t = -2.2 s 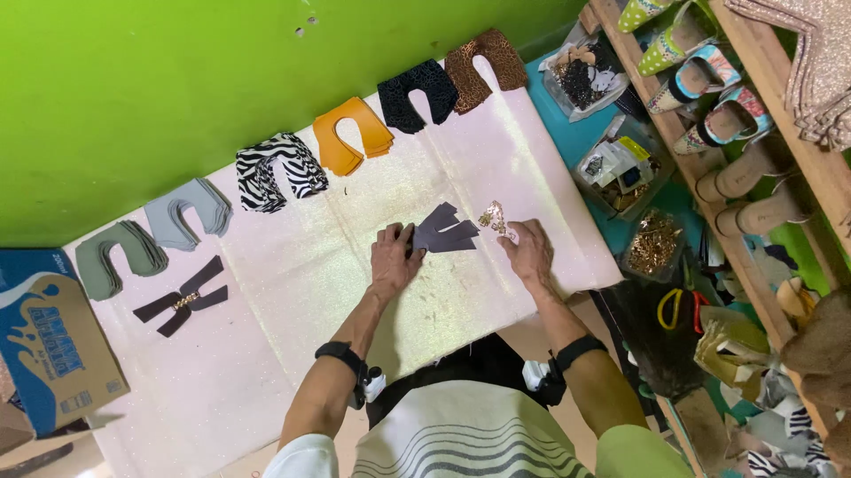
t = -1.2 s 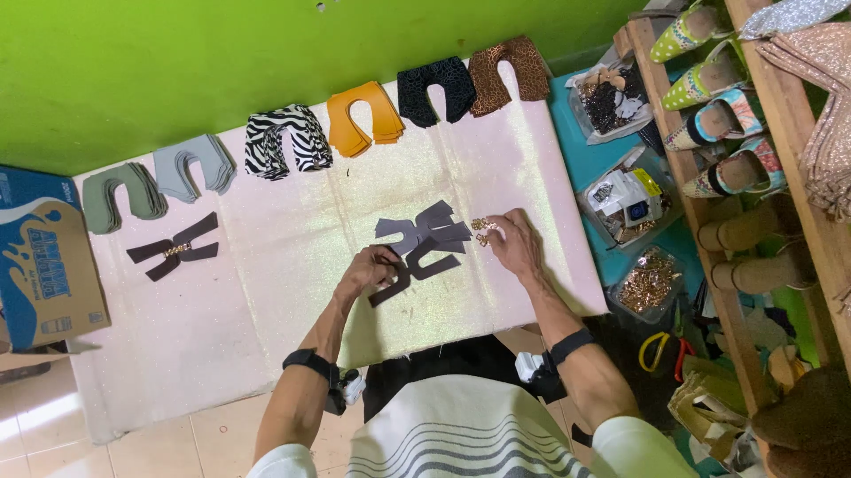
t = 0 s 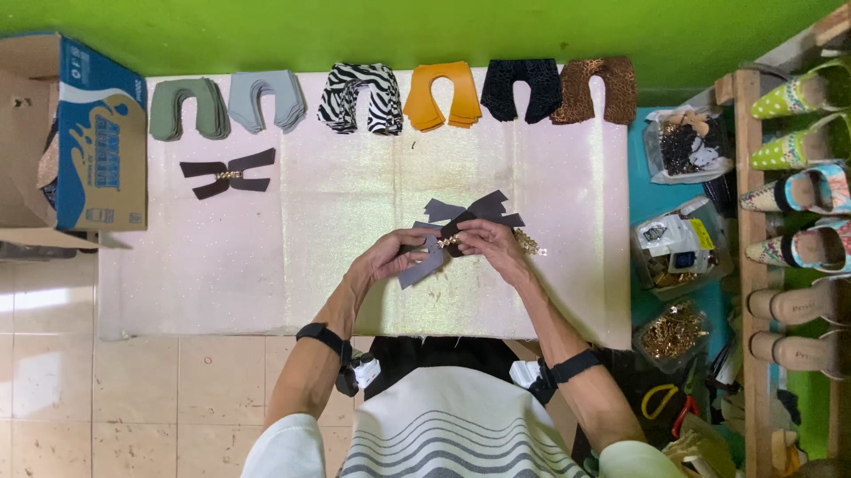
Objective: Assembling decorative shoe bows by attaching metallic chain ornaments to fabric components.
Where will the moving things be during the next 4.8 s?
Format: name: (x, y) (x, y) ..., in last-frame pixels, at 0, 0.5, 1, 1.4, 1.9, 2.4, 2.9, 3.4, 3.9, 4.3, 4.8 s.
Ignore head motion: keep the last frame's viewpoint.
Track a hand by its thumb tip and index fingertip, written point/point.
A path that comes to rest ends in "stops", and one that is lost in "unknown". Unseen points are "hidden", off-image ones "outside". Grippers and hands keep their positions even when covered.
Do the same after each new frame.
gold chain ornament: (448, 242) (444, 240) (444, 241) (443, 238) (441, 241) (440, 241) (438, 230) stops
left hand: (421, 237)/(438, 234) (425, 233)/(440, 231) (425, 231)/(441, 229) (430, 245)/(441, 230) (427, 246)/(440, 231) (424, 242)/(437, 225) (413, 222)/(427, 231) (420, 223)/(424, 236) stops
right hand: (462, 237)/(458, 229) (456, 235)/(456, 231) (455, 235)/(456, 232) (455, 234)/(454, 229) (462, 227)/(459, 243) (454, 238)/(450, 245) (454, 230)/(450, 231) stops

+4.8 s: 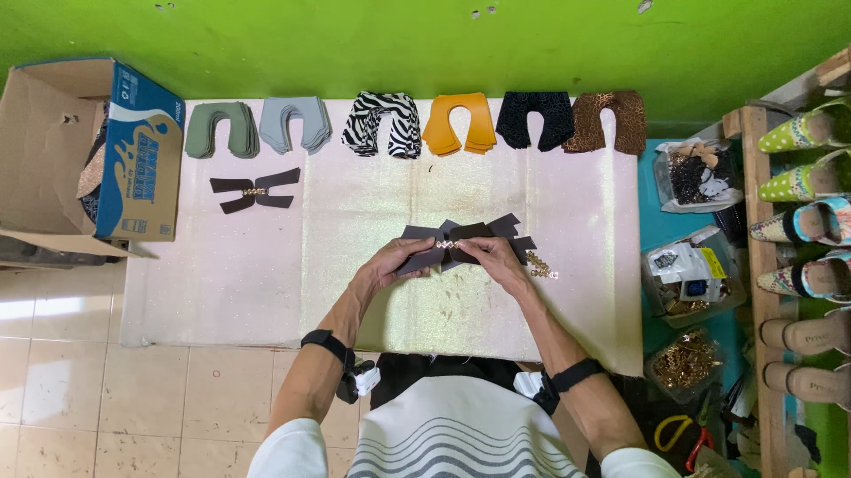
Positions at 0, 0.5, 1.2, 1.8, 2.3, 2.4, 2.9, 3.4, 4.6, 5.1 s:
dark brown fabric bow piece: (445, 246) (442, 247) (444, 250) (441, 255) (398, 249) (379, 248) (299, 253) (238, 240) (228, 247) (228, 247)
gold chain ornament: (445, 244) (444, 246) (445, 250) (441, 255) (398, 249) (379, 248) (301, 252) (238, 240) (228, 247) (228, 247)
dark bow with gold chain: (255, 191) (255, 191) (255, 191) (255, 191) (255, 191) (255, 191) (255, 191) (255, 191) (238, 209) (224, 194)
left hand: (432, 240)/(436, 253) (430, 242)/(436, 254) (434, 253)/(437, 257) (433, 258)/(439, 260) (386, 254)/(391, 252) (366, 256)/(374, 252) (262, 236)/(286, 251) (215, 256)/(225, 246) (208, 229)/(202, 214) (202, 218)/(197, 205)
right hand: (460, 246)/(458, 247) (459, 248)/(456, 247) (456, 247)/(454, 249) (448, 260)/(451, 260) (410, 252)/(415, 249) (393, 247)/(399, 250) (300, 249)/(304, 247) (250, 243)/(263, 236) (232, 224)/(236, 207) (220, 205)/(224, 190)

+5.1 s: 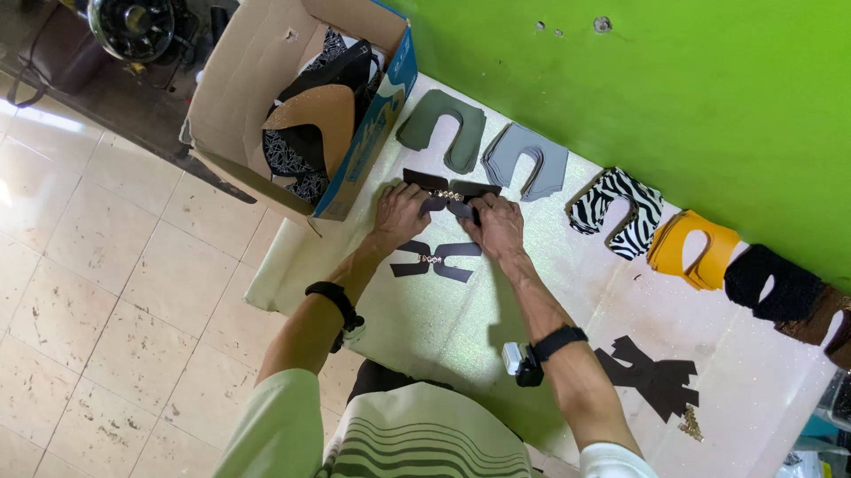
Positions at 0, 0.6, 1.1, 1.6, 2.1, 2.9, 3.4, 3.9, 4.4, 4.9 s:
dark brown fabric bow piece: (432, 259) (432, 259) (432, 259) (439, 284) stops
gold chain ornament: (432, 259) (432, 259) (432, 259) (439, 284) stops
dark bow with gold chain: (448, 195) (447, 230) (441, 237) (442, 261) (440, 255) (430, 251) (429, 265) (430, 265) (431, 267) (437, 277)
dark bow with gold chain: hidden hidden hidden (448, 240) (446, 235) (441, 222) (443, 239) (439, 238) (434, 238) (443, 230)
left hand: (423, 216)/(424, 198) (418, 244)/(420, 227) (420, 255)/(420, 238) (417, 297)/(420, 281) (415, 224)/(417, 204) (410, 231)/(410, 226) (398, 256)/(403, 241) (389, 256)/(398, 254) (394, 256)/(405, 252) (411, 269)/(427, 269)
right hand: (464, 222)/(472, 205) (460, 255)/(468, 238) (458, 265)/(462, 248) (457, 311)/(462, 292) (483, 240)/(492, 218) (465, 256)/(466, 248) (462, 280)/(472, 272) (473, 247)/(478, 244) (453, 253)/(461, 235) (469, 230)/(466, 225)

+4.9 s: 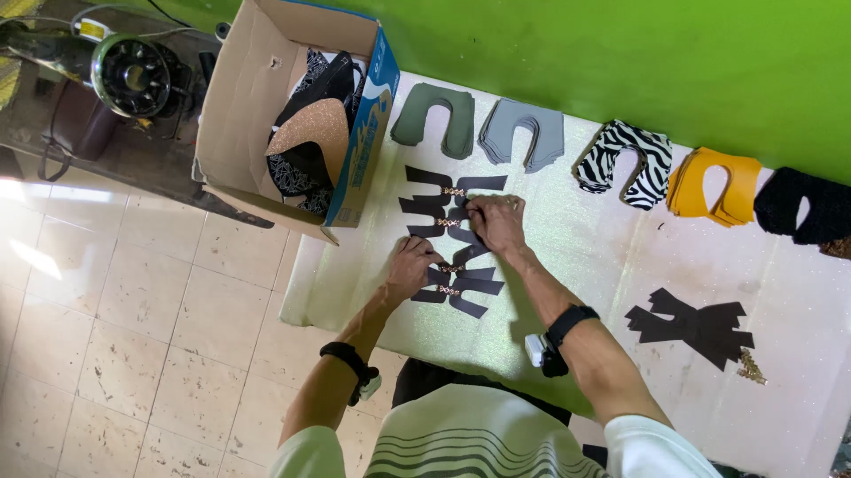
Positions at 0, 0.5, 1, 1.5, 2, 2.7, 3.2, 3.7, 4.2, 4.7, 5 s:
dark brown fabric bow piece: (448, 289) (448, 289) (448, 289) (446, 299) (441, 277) (410, 264) stops
gold chain ornament: (448, 289) (448, 289) (448, 289) (446, 299) (441, 277) (410, 264) stops
dark bow with gold chain: (451, 268) (449, 269) (443, 250) stops
dark brown fabric bow piece: hidden hidden hidden hidden hidden (703, 326) (741, 333) (746, 345) (745, 346) (766, 367) (767, 372)
gold chain ornament: hidden hidden hidden hidden hidden hidden (793, 382) (804, 388) (793, 360) (750, 355) (756, 362)
left hand: (423, 266)/(439, 263) (418, 256)/(430, 250) (407, 250)/(407, 234) (410, 282)/(408, 274) (407, 258)/(411, 247) (559, 280)/(569, 272) (695, 336)/(706, 315) (710, 343)/(731, 316) (718, 322)/(716, 321) (741, 348)/(748, 338) (747, 350)/(757, 345)
right hand: (471, 216)/(467, 212) (473, 269)/(474, 259) (472, 253)/(480, 236) (485, 299)/(486, 288) (501, 276)/(499, 265) (678, 348)/(681, 342) (801, 393)/(813, 380) (815, 400)/(813, 395) (809, 370)/(802, 355) (776, 363)/(763, 346) (777, 363)/(763, 347)

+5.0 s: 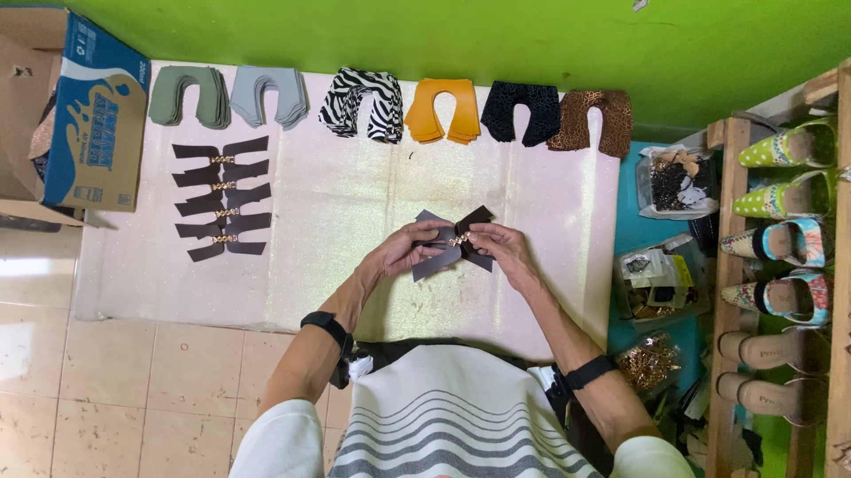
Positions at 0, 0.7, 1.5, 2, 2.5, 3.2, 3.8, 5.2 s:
dark brown fabric bow piece: (453, 243) (455, 243) (454, 244) (456, 245) (454, 247) (453, 245) (454, 244) (437, 198)
gold chain ornament: (457, 240) (459, 240) (458, 239) (457, 242) (455, 246) (454, 245) (456, 244) (438, 197)
left hand: (434, 229)/(451, 226) (436, 226)/(453, 226) (445, 245)/(451, 229) (445, 247)/(450, 228) (443, 250)/(450, 231) (442, 250)/(449, 227) (444, 248)/(451, 226) (430, 197)/(432, 193)
right hand: (473, 237)/(471, 230) (473, 237)/(472, 230) (471, 239)/(468, 230) (487, 227)/(476, 238) (472, 242)/(467, 247) (469, 246)/(469, 249) (469, 245)/(466, 252) (447, 203)/(448, 205)

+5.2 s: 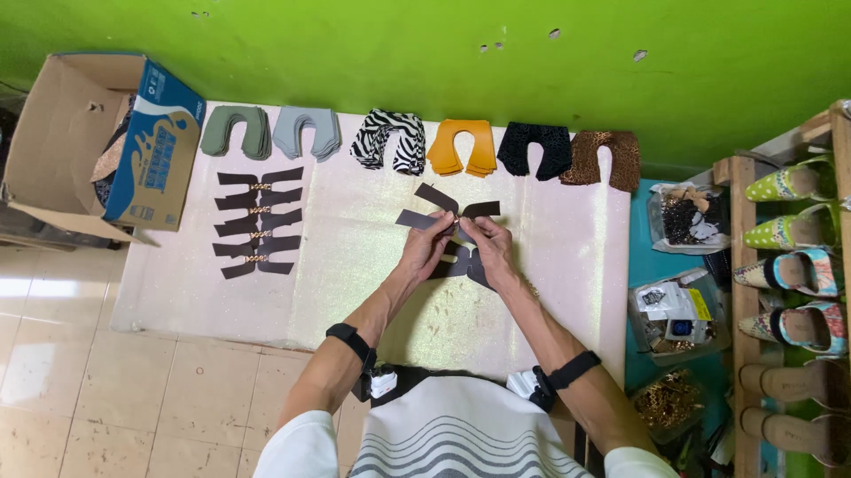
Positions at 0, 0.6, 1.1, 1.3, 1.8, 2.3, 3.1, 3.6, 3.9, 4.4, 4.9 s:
dark brown fabric bow piece: (455, 219) (380, 242) (302, 260) (278, 280) (276, 312) (269, 283) (268, 275) (253, 279) stops
gold chain ornament: (456, 219) (380, 242) (302, 260) (279, 282) (274, 314) (269, 283) (268, 275) (253, 279) stops
gold chain ornament: hidden hidden hidden hidden (519, 279) (519, 279) (519, 279) (519, 279) (529, 284) (525, 257) (497, 247)
left hand: (449, 217)/(450, 214) (344, 248)/(343, 238) (251, 266)/(245, 249) (227, 271)/(234, 246) (230, 303)/(250, 292) (214, 276)/(216, 269) (238, 245)/(235, 234) (382, 251)/(388, 242) (443, 261)/(450, 250) (504, 265)/(507, 247) (501, 247)/(510, 228)
right hand: (464, 223)/(464, 226) (376, 251)/(379, 251) (275, 266)/(287, 262) (275, 242)/(291, 241) (252, 274)/(254, 266) (262, 265)/(267, 258) (321, 255)/(331, 253) (479, 280)/(485, 277) (528, 293)/(539, 285) (535, 269)/(537, 264) (514, 249)/(511, 245)

